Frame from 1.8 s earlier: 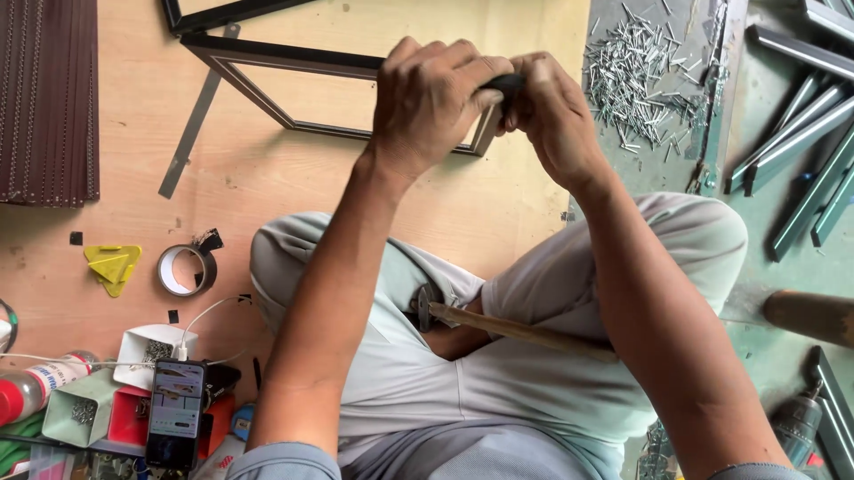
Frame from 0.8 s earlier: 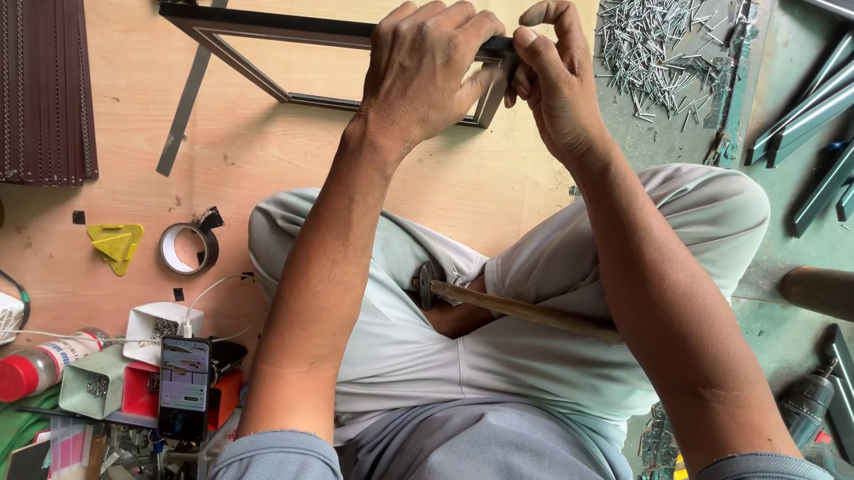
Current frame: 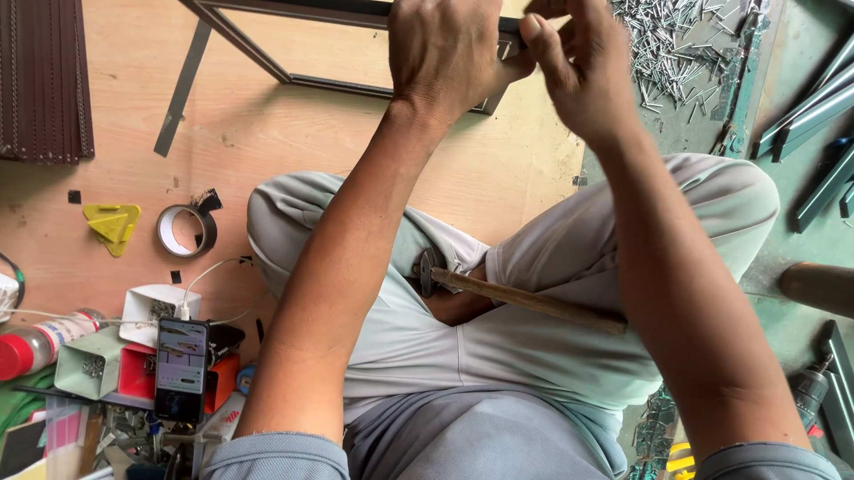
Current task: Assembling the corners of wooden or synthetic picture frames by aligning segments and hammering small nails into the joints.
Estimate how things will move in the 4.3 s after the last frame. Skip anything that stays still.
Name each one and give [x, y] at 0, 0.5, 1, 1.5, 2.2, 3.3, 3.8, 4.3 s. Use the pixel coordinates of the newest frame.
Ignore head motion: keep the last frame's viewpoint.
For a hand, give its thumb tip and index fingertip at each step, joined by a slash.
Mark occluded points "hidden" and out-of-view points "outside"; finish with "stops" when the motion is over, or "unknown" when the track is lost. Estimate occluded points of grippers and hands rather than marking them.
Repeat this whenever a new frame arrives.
black picture frame: [363, 48] [360, 50] [369, 50] [373, 40] [346, 61] [351, 72] stops
small steel nail: hidden hidden hidden hidden hidden [578, 26] [499, 56] hidden
left hand: [542, 35]/[491, 2] [541, 46]/[500, 2] [543, 44]/[491, 17] [545, 40]/[495, 27] [533, 43]/[472, 44] [513, 65]/[455, 71] [509, 65]/[455, 69] [503, 54]/[458, 58]
right hand: [538, 16]/outside [529, 56]/[535, 35] [528, 52]/[530, 43] unknown

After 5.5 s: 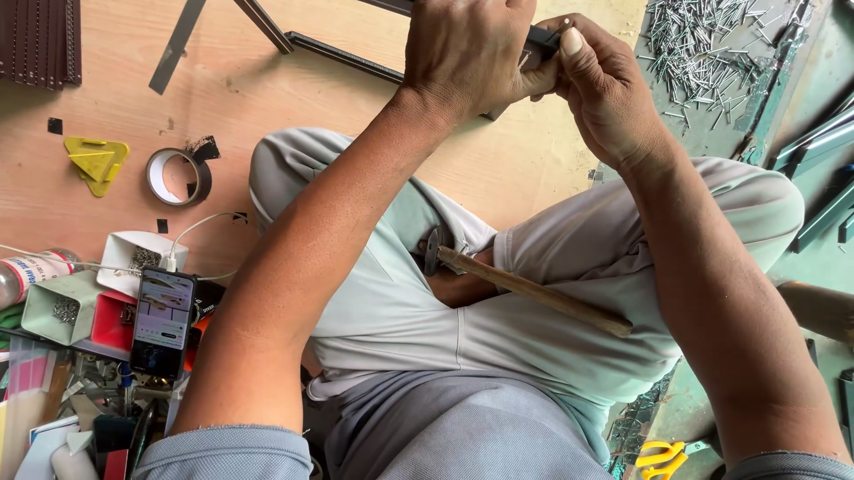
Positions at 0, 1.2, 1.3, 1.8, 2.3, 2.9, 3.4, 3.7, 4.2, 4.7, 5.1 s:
black picture frame: [394, 35] [401, 44] [401, 43] [396, 41] [392, 39] [391, 42] [386, 55] [389, 55] [389, 51] [385, 33] [360, 40]
wooden-handled hammer: [518, 285] [716, 179] [691, 141] [796, 97] [603, 31] [582, 29] [628, 53] [656, 67] [706, 93] [581, 211] [486, 301]
small steel nail: [564, 25] [559, 41] [559, 42] hidden hidden hidden [555, 39] [556, 38] [557, 38] [558, 37] hidden
left hand: [562, 52]/[517, 9] [559, 53]/[512, 33] [561, 52]/[518, 35] [564, 47]/[511, 38] [564, 52]/[511, 27] [577, 68]/[500, 49] [552, 52]/[507, 53] [559, 58]/[509, 51] [560, 54]/[506, 54] [571, 55]/[529, 11] [516, 22]/[506, 21]
right hand: [572, 39]/[526, 44] [713, 227]/[735, 206] [702, 193]/[723, 153] [725, 149]/[724, 111] [571, 42]/[580, 45] [557, 51]/[579, 38] unknown

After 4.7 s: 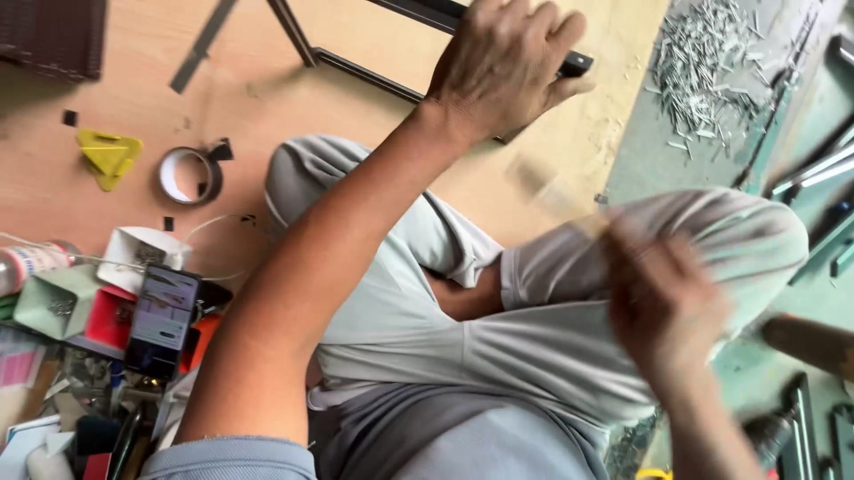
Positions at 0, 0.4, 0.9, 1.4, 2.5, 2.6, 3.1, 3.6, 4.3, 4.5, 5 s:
black picture frame: [416, 48] [392, 53] outside [438, 1] [402, 16] [401, 17] [400, 10] [400, 20] [400, 18] [401, 29] [406, 10]
wooden-handled hammer: [594, 229] [493, 314] [505, 307] stops
left hand: [594, 80]/[557, 37] [543, 45]/[533, 44] outside [268, 20]/[276, 4] [545, 56]/[555, 27] [545, 55]/[554, 27] [543, 59]/[557, 30] [561, 108]/[513, 42] [575, 66]/[518, 47] [577, 65]/[514, 53] [566, 64]/[509, 51]
right hand: [623, 257]/[616, 229] [518, 327]/[512, 288] [645, 69]/[651, 32] [606, 9]/[584, 17] [577, 48]/[532, 75] [580, 43]/[535, 79] [585, 33]/[541, 68] [573, 40]/[551, 41] [581, 39]/[540, 57] [609, 54]/[601, 52] [662, 122]/[687, 103]

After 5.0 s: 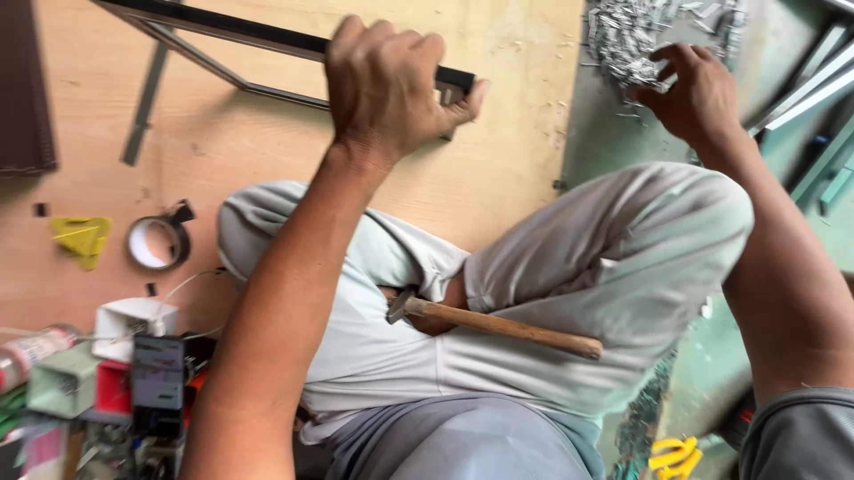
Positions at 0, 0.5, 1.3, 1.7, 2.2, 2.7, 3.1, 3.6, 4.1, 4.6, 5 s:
black picture frame: [302, 67] [295, 77] [307, 78] [310, 82] [316, 87] [319, 91] [314, 88] [310, 90] [310, 89] [309, 92] [311, 97]
wooden-handled hammer: [487, 323] [487, 323] [487, 323] [487, 323] [487, 323] [487, 323] [487, 323] [487, 323] [484, 323] [657, 96] [648, 104]
small steel nail: hidden hidden hidden hidden [451, 74] [450, 73] [450, 73] [462, 75] [472, 65] [471, 72] [469, 80]
right hand: [636, 91]/[660, 65] [654, 81]/[661, 74] [710, 29]/[724, 38] [588, 33]/[591, 29] [462, 62]/[468, 72] [475, 70]/[464, 74] [463, 85]/[452, 61] [460, 103]/[454, 13] [480, 346]/[478, 315] [656, 188]/[668, 146] [634, 184]/[618, 132]

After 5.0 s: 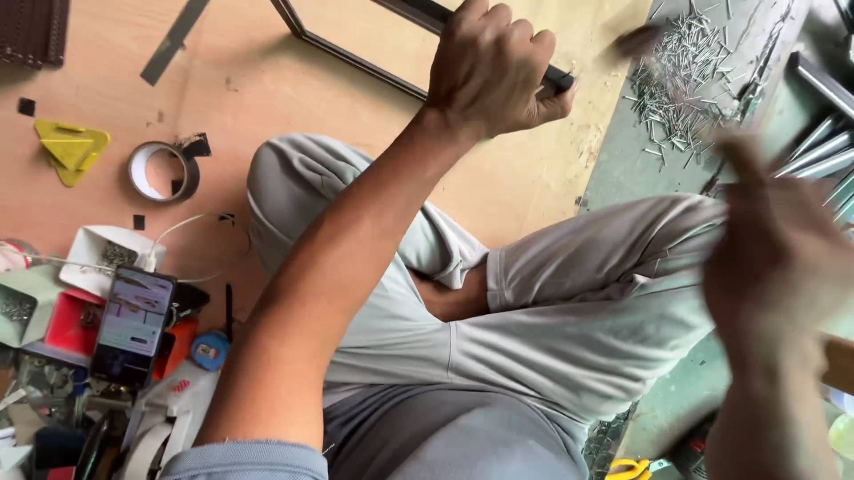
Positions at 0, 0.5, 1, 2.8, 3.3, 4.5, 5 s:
black picture frame: [403, 45] [404, 46] [416, 40] [418, 45] [425, 30] [411, 41] [412, 42]
wooden-handled hammer: [727, 133] [698, 142] [698, 147] [500, 302] stops
small steel nail: [568, 72] hidden hidden [567, 57] [578, 56] [567, 60] hidden
left hand: [581, 78]/[522, 56] [583, 83]/[531, 54] [586, 83]/[532, 55] [539, 66]/[546, 42] [552, 70]/[545, 41] [557, 107]/[524, 27] [571, 71]/[519, 44]
right hand: [696, 202]/[697, 152] [681, 208]/[675, 160] [700, 219]/[709, 173] [691, 140]/[698, 142] [666, 152]/[681, 139] [720, 40]/[714, 34] [579, 49]/[580, 59]

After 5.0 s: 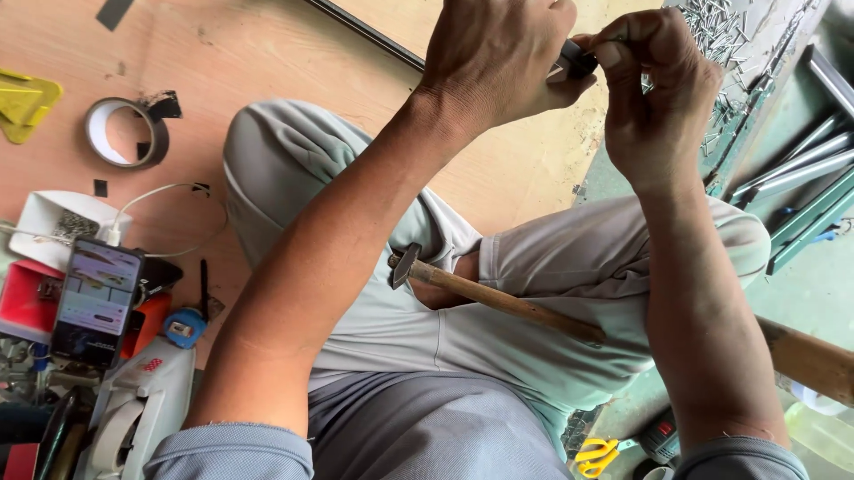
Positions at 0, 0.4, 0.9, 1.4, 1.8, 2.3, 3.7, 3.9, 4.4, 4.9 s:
black picture frame: [420, 16] [424, 20] outside [421, 6] [416, 7] [410, 11] [412, 1] [422, 6] outside outside
wooden-handled hammer: [488, 296] [488, 296] [488, 296] [488, 296] [551, 280] outside [531, 263] [489, 316] [479, 323] [479, 323]
small steel nail: [608, 40] [603, 43] [596, 47] [591, 51] [594, 49] [587, 60] hidden hidden hidden hidden
left hand: [592, 65]/[540, 29] [591, 64]/[543, 33] [582, 67]/[543, 44] [596, 84]/[537, 46] [601, 80]/[541, 43] [594, 72]/[535, 56] [575, 79]/[554, 7] [491, 30]/outside outside outside
right hand: [611, 44]/[609, 54] [612, 43]/[611, 55] [607, 49]/[608, 59] [571, 226]/[572, 185] [554, 288]/[545, 267] [737, 170]/[737, 125] [547, 295]/[547, 254] [490, 328]/[485, 289] [548, 142]/[575, 82] [523, 97]/[530, 92]

